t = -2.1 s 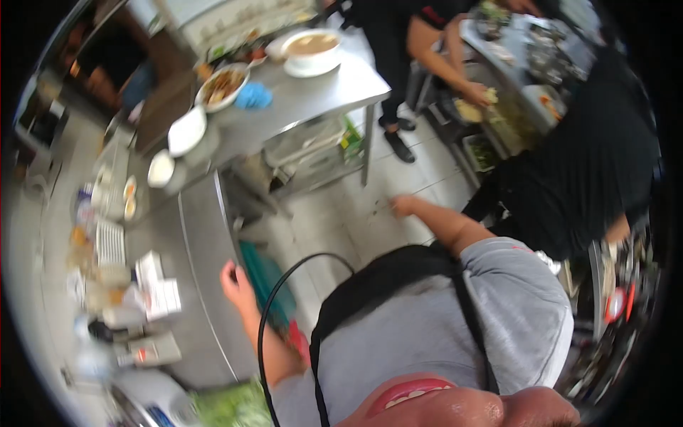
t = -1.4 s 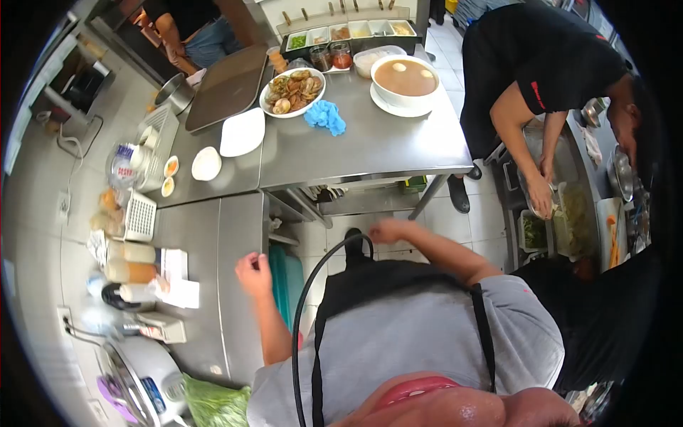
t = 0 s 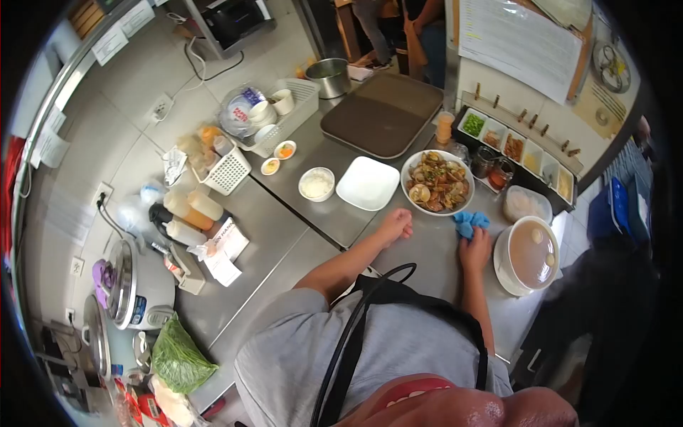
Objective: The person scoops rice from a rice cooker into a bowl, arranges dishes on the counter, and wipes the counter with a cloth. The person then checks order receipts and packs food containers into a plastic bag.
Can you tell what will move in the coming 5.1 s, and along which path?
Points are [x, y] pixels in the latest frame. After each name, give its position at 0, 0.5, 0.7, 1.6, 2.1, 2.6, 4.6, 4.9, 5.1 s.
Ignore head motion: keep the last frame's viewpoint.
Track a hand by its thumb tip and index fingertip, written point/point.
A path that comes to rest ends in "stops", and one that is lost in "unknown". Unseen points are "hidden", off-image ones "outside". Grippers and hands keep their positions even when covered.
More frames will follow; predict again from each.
blue cloth: [470, 222] [470, 225] [471, 225] [472, 225] [474, 235] stops
white order receipt: hidden hidden [214, 2] outside [335, 79] [290, 177] [446, 425] outside outside
left hand: [409, 214]/[411, 214] [267, 52]/[267, 54] [239, 14]/[233, 13] [227, 4]/outside [330, 125]/[337, 114] [303, 184]/[303, 168] [284, 250]/[292, 242] outside unknown
right hand: [468, 238]/[475, 228] [470, 242]/[478, 232] [470, 241]/[478, 231] [469, 238]/[477, 228] [380, 146]/[384, 129] [310, 178]/[308, 156] outside/[447, 426] outside outside

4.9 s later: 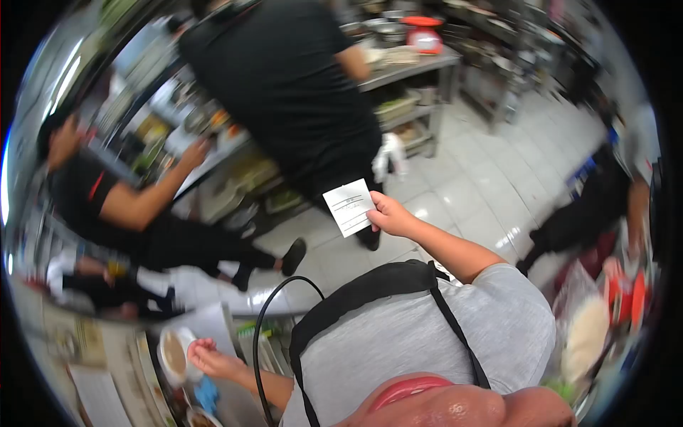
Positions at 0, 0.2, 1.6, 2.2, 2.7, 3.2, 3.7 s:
white order receipt: [350, 207] [431, 182] [580, 191] [476, 100] outside [422, 27] outside
left hand: [194, 350]/[194, 344] [270, 206]/[272, 200] [551, 175]/[555, 169] [448, 101]/[442, 92] [381, 76]/[375, 76] [432, 48]/[428, 47] [425, 48]/[418, 49]
right hand: [367, 215]/[356, 205] [445, 196]/[439, 188] [584, 206]/[584, 200] [487, 105]/[482, 98] [414, 4]/outside [425, 23]/[422, 22] outside

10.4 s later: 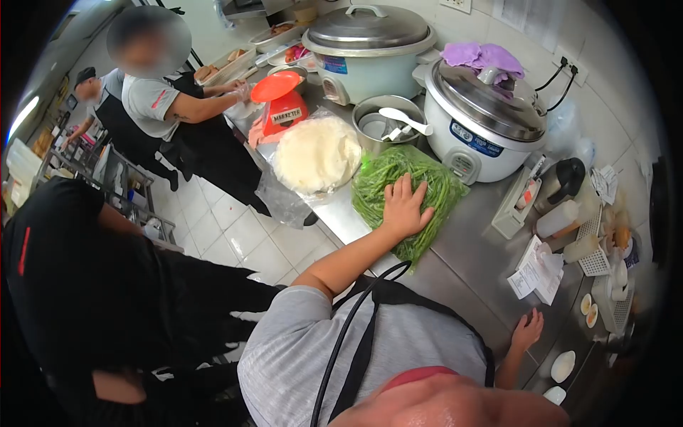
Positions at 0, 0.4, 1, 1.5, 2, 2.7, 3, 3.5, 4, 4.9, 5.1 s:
small bowl of rice: [563, 365] [563, 365] [563, 365] [563, 365] [563, 365] [563, 365] [563, 365] [563, 365] [581, 353] [590, 345] [590, 345]
white square dish: [555, 395] [555, 395] [555, 395] [555, 395] [555, 395] [555, 395] [555, 395] [555, 395] [561, 394] [563, 379] [564, 378]
left hand: [431, 209]/[424, 183] [428, 209]/[424, 183] [429, 210]/[425, 182] [429, 210]/[424, 185] [432, 212]/[429, 188] [430, 206]/[423, 183] [478, 264]/[474, 244] [554, 371]/[551, 365] [575, 354]/[573, 354] [561, 381]/[564, 374] [559, 383]/[563, 372]

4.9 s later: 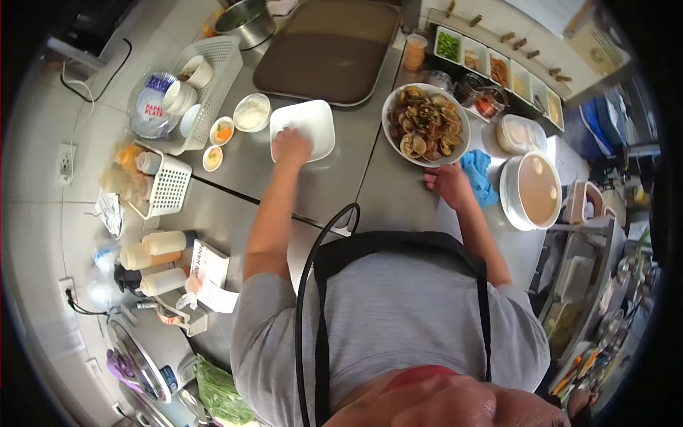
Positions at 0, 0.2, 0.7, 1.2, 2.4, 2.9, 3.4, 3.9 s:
blue cloth: [479, 175] [479, 175] [479, 175] [479, 175] [468, 171] [472, 181] stops
white square dish: [303, 130] [298, 137] [290, 147] [280, 138] stops
white bowl of clams: [426, 125] [426, 125] [403, 135] [360, 137] stops
metal tongs: hidden hidden hidden hidden hidden hidden [566, 122] [575, 134]
left hand: [303, 140]/[297, 134] [305, 146]/[292, 145] [302, 148]/[286, 155] [295, 141]/[280, 146] [291, 122]/[290, 130] [279, 78]/[285, 77] [464, 138]/[461, 134] [501, 185]/[495, 180]
right hand: [442, 167]/[441, 154] [437, 164]/[433, 157] [421, 169]/[415, 164] [392, 165]/[390, 161] [466, 174]/[467, 159] [446, 174]/[450, 164] [567, 210]/[569, 205] [570, 138]/[567, 134]

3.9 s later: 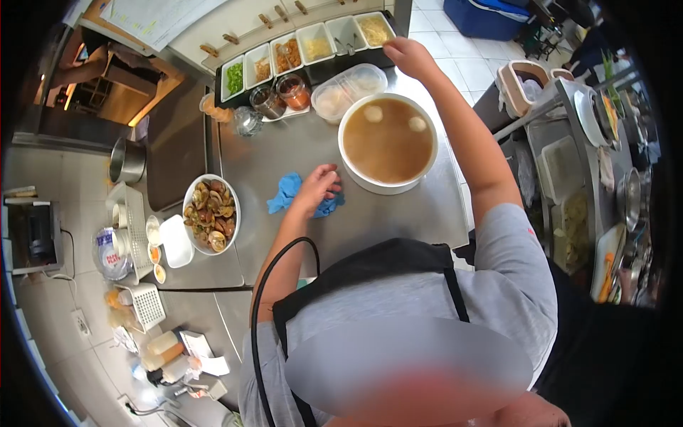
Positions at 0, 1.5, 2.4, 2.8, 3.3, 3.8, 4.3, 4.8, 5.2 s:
white soup bowl with saucer: [387, 141] [387, 141] [387, 141] [387, 141] [387, 141] [387, 141] [384, 141] [316, 165] [240, 219]
metal tongs: [368, 46] [395, 126] [412, 123] [413, 119] [410, 58] [344, 43] [344, 43] hidden hidden
left hand: [332, 171]/[334, 166] [312, 173]/[318, 170] [311, 173]/[317, 170] [312, 173]/[317, 170] [316, 171]/[320, 167] [333, 171]/[337, 170] [346, 166]/[348, 162] [273, 207]/[286, 197] [222, 251]/[232, 241]
right hand: [387, 49]/[386, 47] [422, 122]/[408, 124] [451, 108]/[435, 107] [459, 123]/[441, 115] [444, 83]/[431, 73] [397, 62]/[395, 59] [416, 97]/[411, 107] [347, 104]/[350, 111] [246, 167]/[247, 165]

